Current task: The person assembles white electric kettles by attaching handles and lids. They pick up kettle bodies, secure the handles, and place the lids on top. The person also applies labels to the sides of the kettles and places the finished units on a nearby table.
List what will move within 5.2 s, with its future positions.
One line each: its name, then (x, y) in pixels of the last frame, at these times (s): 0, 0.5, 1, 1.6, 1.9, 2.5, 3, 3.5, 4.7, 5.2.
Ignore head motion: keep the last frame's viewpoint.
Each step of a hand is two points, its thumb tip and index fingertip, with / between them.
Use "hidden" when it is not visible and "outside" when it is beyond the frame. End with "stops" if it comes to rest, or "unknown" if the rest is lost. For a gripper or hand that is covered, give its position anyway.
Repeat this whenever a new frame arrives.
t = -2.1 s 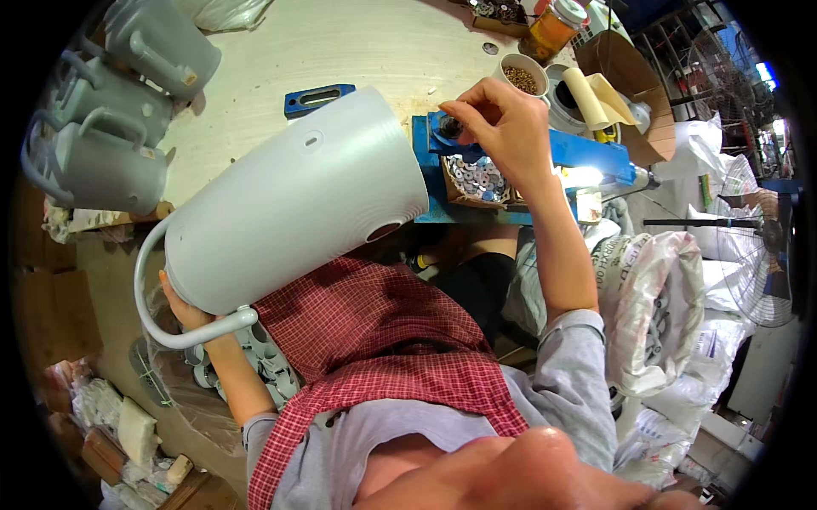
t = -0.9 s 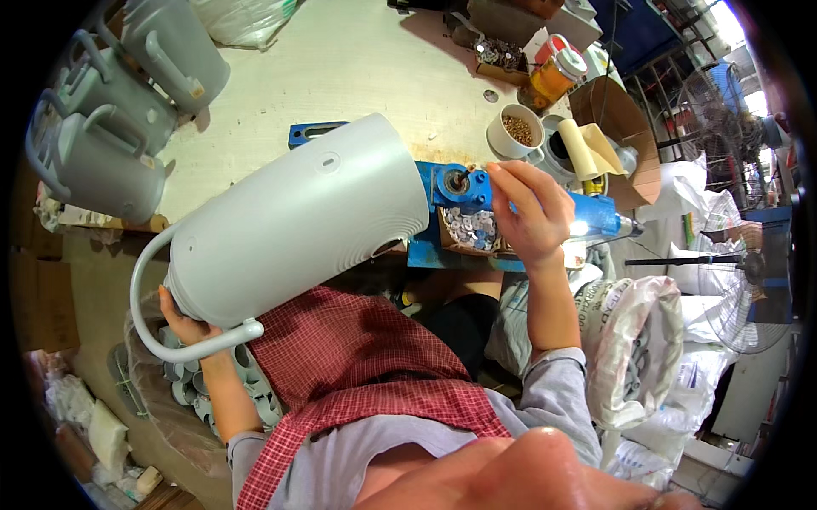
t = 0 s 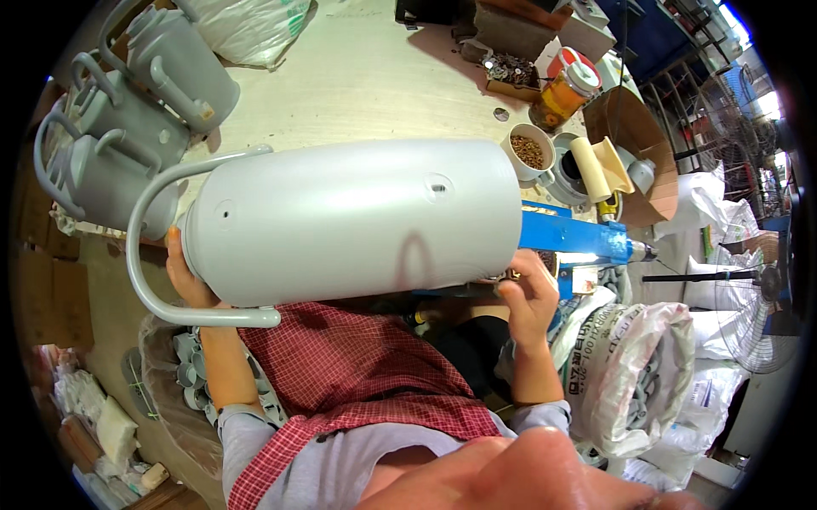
white kettle body with carry handle: (357, 222) (494, 222) (506, 222) (473, 214) (460, 207) (463, 209) (484, 228) (479, 221) (477, 232) (491, 248)
grey plastic side handle: hidden hidden hidden hidden hidden (693, 353) (566, 215) (555, 194) (519, 202) (524, 189)
left hand: (173, 235)/(200, 215) (356, 224)/(366, 245) (370, 220)/(392, 231) (326, 198)/(347, 193) (314, 194)/(336, 185) (343, 229)/(343, 214) (407, 261)/(400, 229) (417, 257)/(406, 217) (429, 264)/(420, 207) (398, 209)/(402, 204)
right hand: (491, 281)/(499, 260) (607, 275)/(609, 257) (615, 267)/(616, 251) (585, 313)/(615, 291) (648, 360)/(653, 357) (685, 355)/(705, 340) (550, 275)/(540, 260) (520, 162)/(518, 134) (507, 222)/(488, 191) (472, 212)/(491, 178)

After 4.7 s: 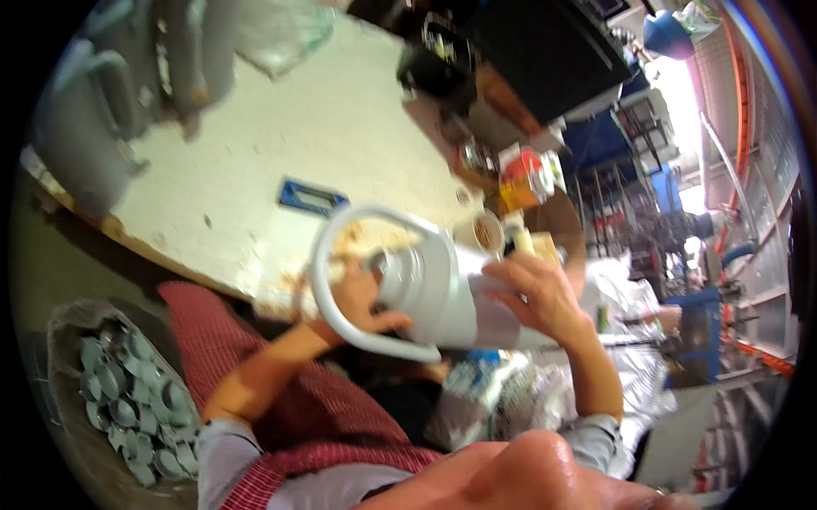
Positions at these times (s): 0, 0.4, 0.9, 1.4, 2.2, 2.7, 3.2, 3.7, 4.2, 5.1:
white kettle body with carry handle: (462, 300) (465, 313) (435, 300) (299, 291) (250, 293) (240, 293) (244, 292) (241, 302) (266, 299) (383, 288)
grey plastic side handle: (511, 283) (512, 273) (511, 256) (271, 186) (180, 193) (148, 182) (155, 181) (156, 194) (199, 206) (355, 215)
left hand: (405, 320)/(402, 268) (387, 266)/(378, 260) (309, 270)/(324, 267) (121, 312)/(151, 277) (95, 362)/(114, 322) (94, 362)/(106, 322) (98, 362)/(111, 316) (101, 370)/(115, 326) (112, 351)/(135, 316) (188, 274)/(219, 257)
right hand: (495, 296)/(490, 271) (470, 284)/(488, 260) (441, 281)/(457, 252) (464, 323)/(462, 319) (462, 272)/(465, 273) (460, 272)/(454, 266) (451, 271)/(453, 264) (434, 297)/(435, 289) (469, 320)/(476, 314) (477, 324)/(485, 320)

